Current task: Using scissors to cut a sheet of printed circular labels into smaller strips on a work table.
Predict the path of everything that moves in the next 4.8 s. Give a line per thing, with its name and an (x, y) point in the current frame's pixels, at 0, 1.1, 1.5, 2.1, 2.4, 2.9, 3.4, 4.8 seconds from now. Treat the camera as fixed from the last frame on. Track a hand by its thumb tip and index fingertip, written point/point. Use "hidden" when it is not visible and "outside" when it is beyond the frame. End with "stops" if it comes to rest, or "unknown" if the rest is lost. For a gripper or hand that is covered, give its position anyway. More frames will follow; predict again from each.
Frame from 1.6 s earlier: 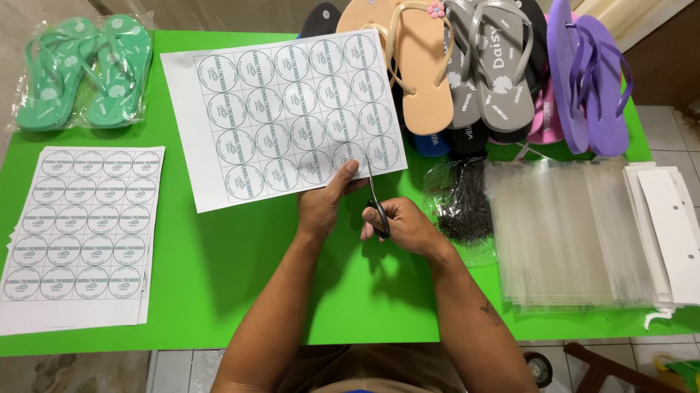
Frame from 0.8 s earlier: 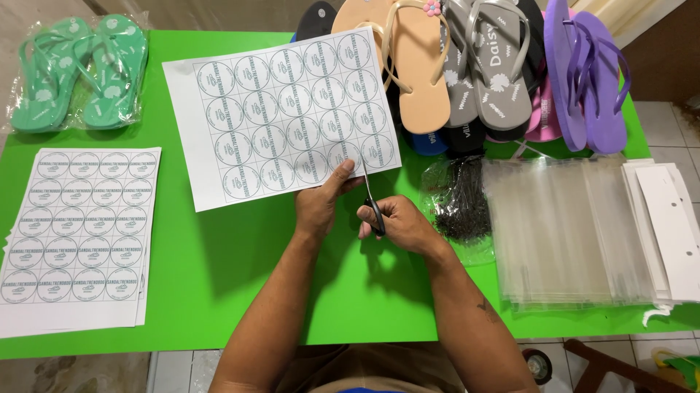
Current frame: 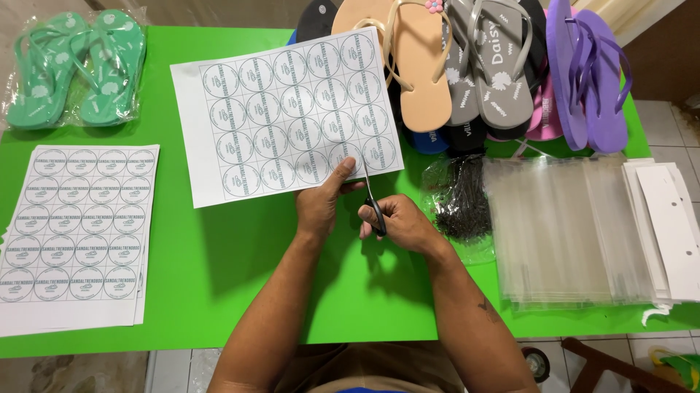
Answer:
left hand: (354, 162)/(338, 149) (357, 162)/(342, 149) (357, 163)/(341, 150) (359, 165)/(344, 151) (361, 164)/(342, 149) (364, 177)/(348, 160) (362, 170)/(350, 155) (358, 170)/(344, 157)

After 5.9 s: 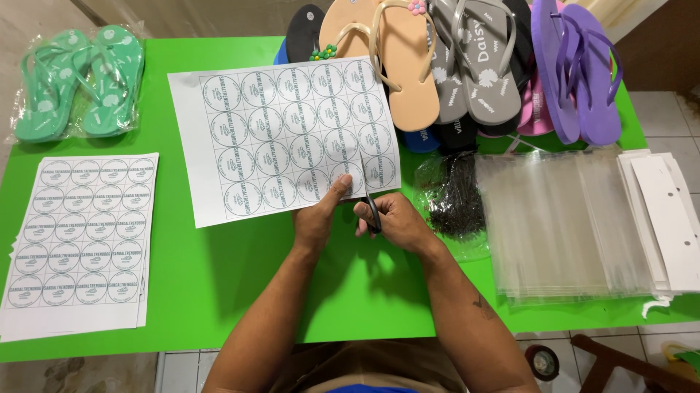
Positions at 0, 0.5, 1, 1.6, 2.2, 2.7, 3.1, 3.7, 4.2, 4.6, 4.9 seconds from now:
left hand: (349, 177)/(331, 157) (351, 179)/(334, 158) (351, 182)/(336, 165) (352, 188)/(338, 171) (349, 188)/(336, 174) (348, 187)/(331, 172) (350, 188)/(330, 172) stops

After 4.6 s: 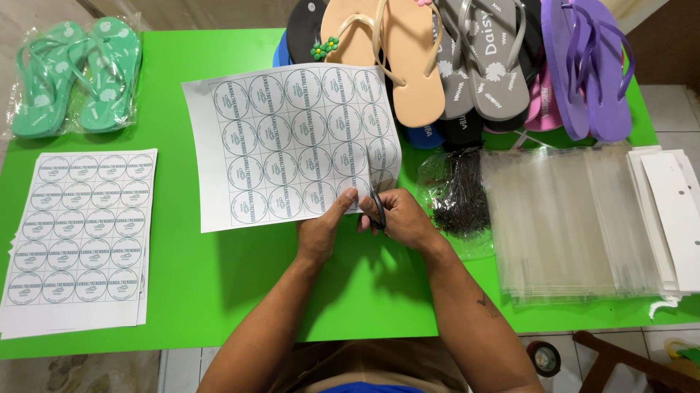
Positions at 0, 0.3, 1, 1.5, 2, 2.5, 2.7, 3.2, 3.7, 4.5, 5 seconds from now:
sheet of printed circular labels: (292, 145) (293, 144) (300, 147) (300, 147) (301, 147) (302, 149) (302, 148) (303, 147) (308, 148) (309, 148) (304, 159)
left hand: (355, 189)/(335, 169) (355, 189)/(333, 168) (360, 193)/(342, 173) (359, 191)/(340, 172) (361, 190)/(343, 171) (364, 189)/(347, 174) (366, 191)/(346, 176) (368, 189)/(348, 178) (371, 186)/(348, 174) (374, 187)/(351, 175) (366, 190)/(345, 187)
right hand: (356, 197)/(362, 224) (355, 196)/(360, 223) (360, 195)/(366, 221) (358, 194)/(367, 222) (357, 194)/(368, 221) (362, 194)/(372, 221) (360, 193)/(371, 221) (360, 194)/(373, 221) (367, 189)/(380, 217) stops

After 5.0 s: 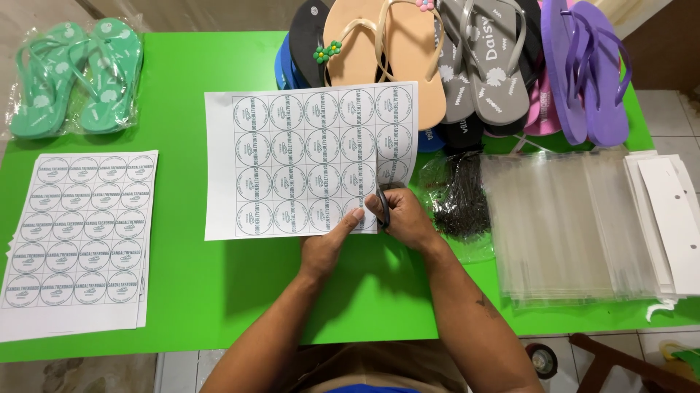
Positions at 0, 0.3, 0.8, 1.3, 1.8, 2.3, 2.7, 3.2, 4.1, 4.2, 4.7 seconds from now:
left hand: (371, 193)/(348, 190) (372, 192)/(349, 189) (370, 191)/(346, 187) (369, 194)/(347, 189) (373, 195)/(355, 192) (371, 198)/(353, 190) (368, 203)/(347, 187) (373, 206)/(359, 206) (372, 213)/(353, 202) (370, 211)/(353, 199) (373, 212)/(357, 204)

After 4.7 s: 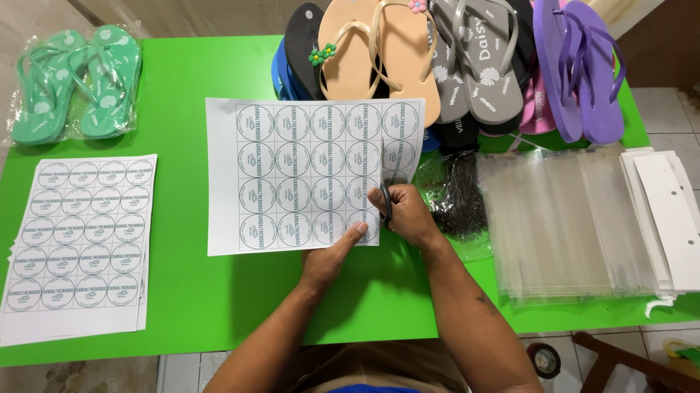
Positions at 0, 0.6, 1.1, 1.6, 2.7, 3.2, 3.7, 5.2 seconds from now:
sheet of printed circular labels: (311, 175) (311, 175) (310, 175) (308, 187) (307, 188) (310, 189) stops
left hand: (369, 212)/(354, 205) (371, 214)/(354, 204) (368, 209)/(355, 205) (366, 223)/(351, 216) (366, 231)/(347, 213) (375, 236)/(358, 223) (372, 235)/(354, 219) (375, 237)/(359, 222)

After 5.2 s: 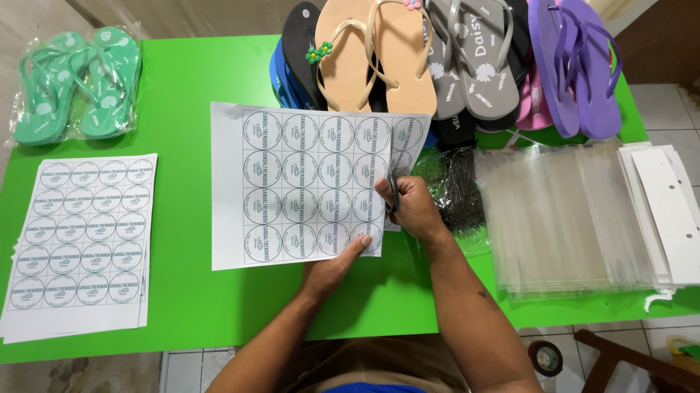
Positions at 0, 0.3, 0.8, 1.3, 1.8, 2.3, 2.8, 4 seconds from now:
black-handled scissors: (392, 174) (396, 172) (396, 171) (400, 169) (400, 169) (402, 168) (430, 156) (491, 159)
sheet of printed circular labels: (310, 187) (311, 187) (310, 187) (312, 188) (312, 188) (312, 187) (268, 193) (233, 217)
left hand: (373, 232)/(357, 218) (372, 242)/(365, 236) (374, 248)/(363, 239) (373, 250)/(368, 243) (371, 249)/(368, 240) (371, 256)/(368, 245) (338, 223)/(332, 224) (382, 202)/(377, 191)
right hand: (376, 179)/(391, 208) (382, 175)/(392, 206) (382, 174)/(392, 205) (386, 171)/(397, 202) (387, 171)/(395, 202) (389, 170)/(397, 201) (425, 158)/(400, 185) (491, 143)/(460, 146)

